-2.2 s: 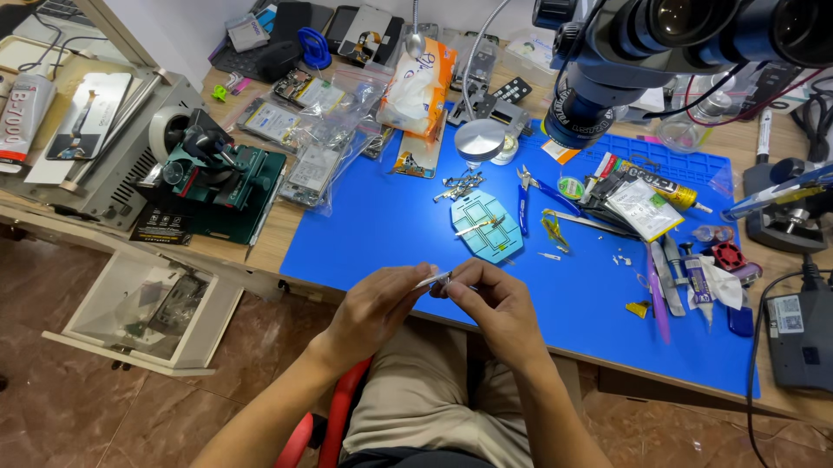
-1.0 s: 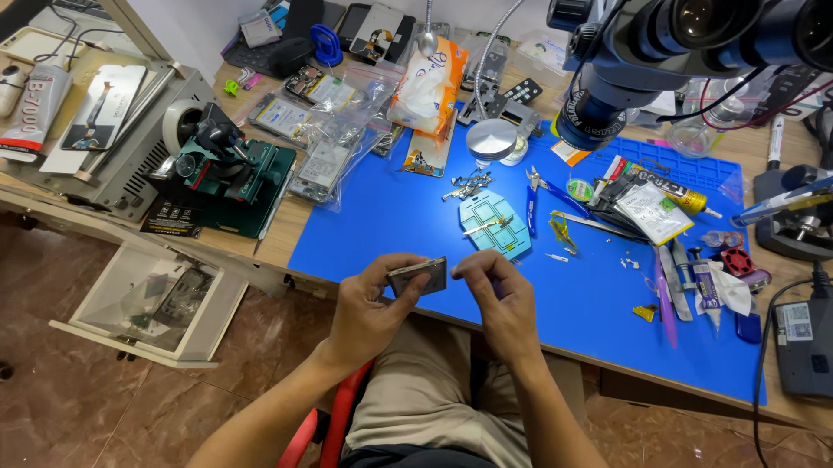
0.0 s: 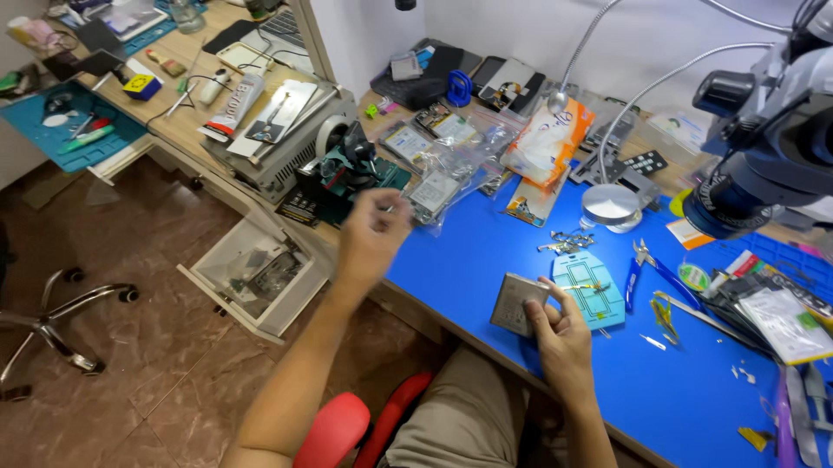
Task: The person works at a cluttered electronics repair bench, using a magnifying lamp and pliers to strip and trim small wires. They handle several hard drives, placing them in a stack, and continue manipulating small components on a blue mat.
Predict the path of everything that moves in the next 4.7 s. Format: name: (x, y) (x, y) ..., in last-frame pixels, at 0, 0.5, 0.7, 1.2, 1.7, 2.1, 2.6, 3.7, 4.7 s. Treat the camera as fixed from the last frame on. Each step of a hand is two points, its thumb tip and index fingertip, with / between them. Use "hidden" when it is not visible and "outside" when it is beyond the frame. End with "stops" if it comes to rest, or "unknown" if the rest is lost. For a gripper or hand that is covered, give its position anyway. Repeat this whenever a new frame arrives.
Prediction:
flat silver-grey phone battery: (518, 304) (514, 309) (515, 310) (514, 308) (529, 320) (519, 383) (532, 330) (536, 317) (536, 312)
left hand: (411, 210)/(400, 197) (313, 156)/(309, 170) (305, 156)/(303, 168) (289, 180)/(295, 181) (522, 324)/(520, 248) (532, 375)/(567, 300) (530, 335)/(535, 300) (528, 331)/(546, 337) (520, 302)/(518, 296)
right hand: (532, 303)/(540, 278) (526, 308)/(520, 303) (526, 308)/(519, 302) (524, 308)/(519, 300) (544, 320)/(544, 310) (577, 316)/(571, 296) (631, 331)/(615, 342) (548, 351)/(549, 364) (554, 330)/(567, 321)

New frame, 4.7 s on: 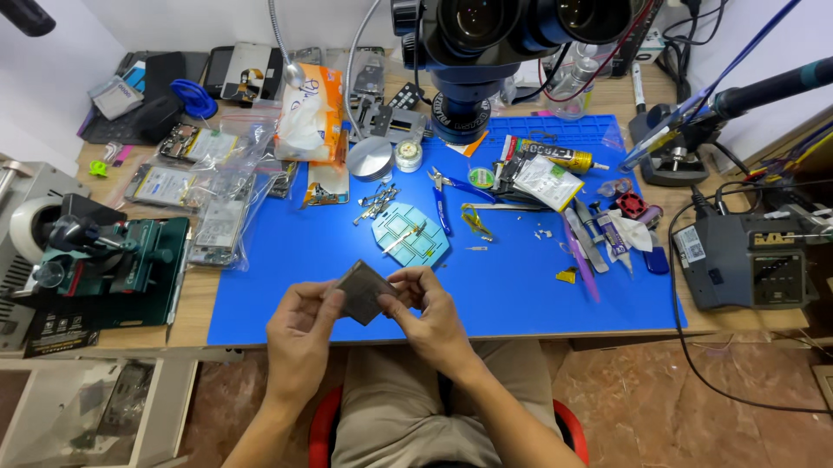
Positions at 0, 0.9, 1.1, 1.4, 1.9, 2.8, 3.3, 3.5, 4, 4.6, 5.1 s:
flat silver-grey phone battery: (363, 291) (547, 168) (535, 175) (546, 179) stops
thin battery circuit strip with flex connector: (405, 237) (405, 237) (405, 237) (405, 237) (397, 212) (420, 190) (412, 188) (403, 188) (409, 191) stops
left hand: (335, 295)/(335, 289) (364, 282)/(365, 270) (362, 281)/(363, 271) (372, 263)/(368, 250) (390, 204)/(392, 208) (409, 179)/(412, 174) (425, 202)/(424, 189) (412, 191)/(411, 184) (420, 193)/(422, 187) (417, 190)/(424, 182) (414, 192)/(414, 183)
right hand: (381, 300)/(390, 284) (523, 182)/(546, 154) (514, 186)/(540, 163) (408, 229)/(403, 220) (404, 214)/(405, 213) (422, 190)/(428, 179) (424, 183)/(420, 163) (419, 170)/(415, 161) (420, 177)/(418, 176) (422, 178)/(417, 176) (422, 183)/(421, 183)

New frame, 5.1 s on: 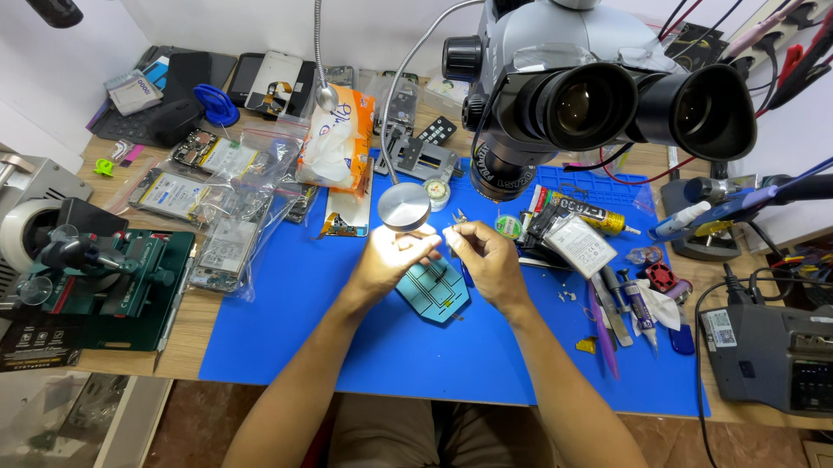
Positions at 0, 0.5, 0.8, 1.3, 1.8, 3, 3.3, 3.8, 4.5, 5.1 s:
left hand: (441, 243)/(441, 233) (423, 222)/(431, 222) (431, 234)/(430, 227) (436, 230)/(431, 224) (430, 227)/(432, 221) (409, 222)/(411, 226) (416, 219)/(419, 216) (415, 222)/(421, 224) (414, 221)/(423, 225) (434, 234)/(433, 228)
right hand: (450, 236)/(449, 234) (439, 247)/(436, 241) (438, 248)/(436, 241) (438, 245)/(434, 248) (440, 240)/(444, 236) (445, 240)/(445, 234) (455, 233)/(452, 232) (457, 232)/(449, 233) (453, 234)/(453, 231) (449, 237)/(443, 243)

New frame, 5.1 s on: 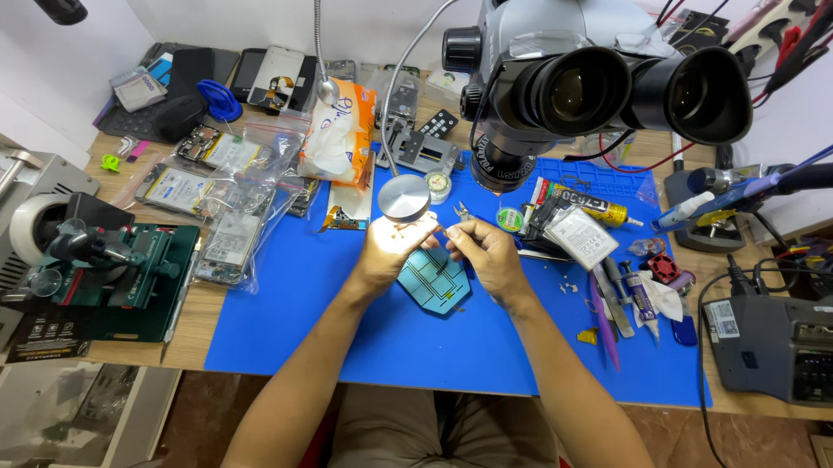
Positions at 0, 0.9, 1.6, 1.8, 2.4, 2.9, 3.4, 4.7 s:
blue-handled cutting pliers: (467, 217) (467, 217) (484, 224) (465, 244) (460, 251) stops
thin battery circuit strip with flex connector: (439, 229) (429, 232) (425, 226) (422, 230) stops
left hand: (437, 226)/(436, 221) (436, 224)/(435, 221) (424, 217)/(428, 213) (421, 222)/(422, 215) (427, 228)/(424, 229) stops
right hand: (451, 229)/(445, 236) (459, 249)/(483, 221) (502, 218)/(468, 198) (460, 261)/(449, 219) (467, 267)/(441, 231) (465, 266)/(440, 236) (463, 266)/(441, 230) (459, 262)/(445, 237)

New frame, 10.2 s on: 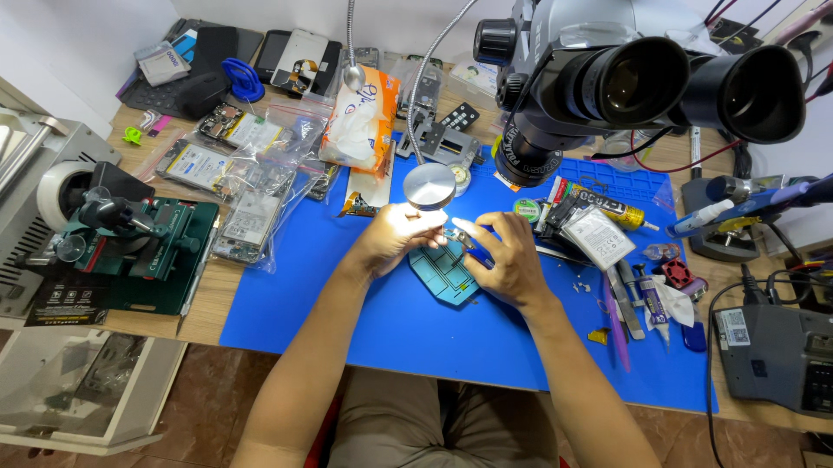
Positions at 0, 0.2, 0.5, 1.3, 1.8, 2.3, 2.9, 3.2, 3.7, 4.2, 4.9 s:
blue-handled cutting pliers: (474, 246) (473, 245) (470, 246) (480, 241) (482, 272) (499, 253) (488, 236) (488, 237) (486, 235) (481, 237) (480, 238)
thin battery circuit strip with flex connector: (444, 230) (445, 229) (445, 229) (450, 226) (432, 217) (436, 213) (438, 216) (441, 217) (450, 218) (449, 219) (443, 223)
left hand: (445, 221)/(446, 218) (448, 221)/(448, 220) (446, 225)/(448, 224) (442, 215)/(447, 215) (434, 214)/(433, 205) (443, 228)/(441, 206) (448, 230)/(449, 209) (450, 233)/(450, 211) (454, 228)/(459, 220) (443, 232)/(452, 221) (439, 236)/(450, 222)
right hand: (470, 246)/(466, 230) (470, 248)/(466, 232) (467, 252)/(463, 236) (481, 235)/(474, 226) (488, 275)/(469, 255) (491, 265)/(489, 226) (475, 235)/(474, 216) (478, 237)/(476, 215) (483, 234)/(480, 208) (483, 238)/(476, 211) (479, 242)/(476, 217)

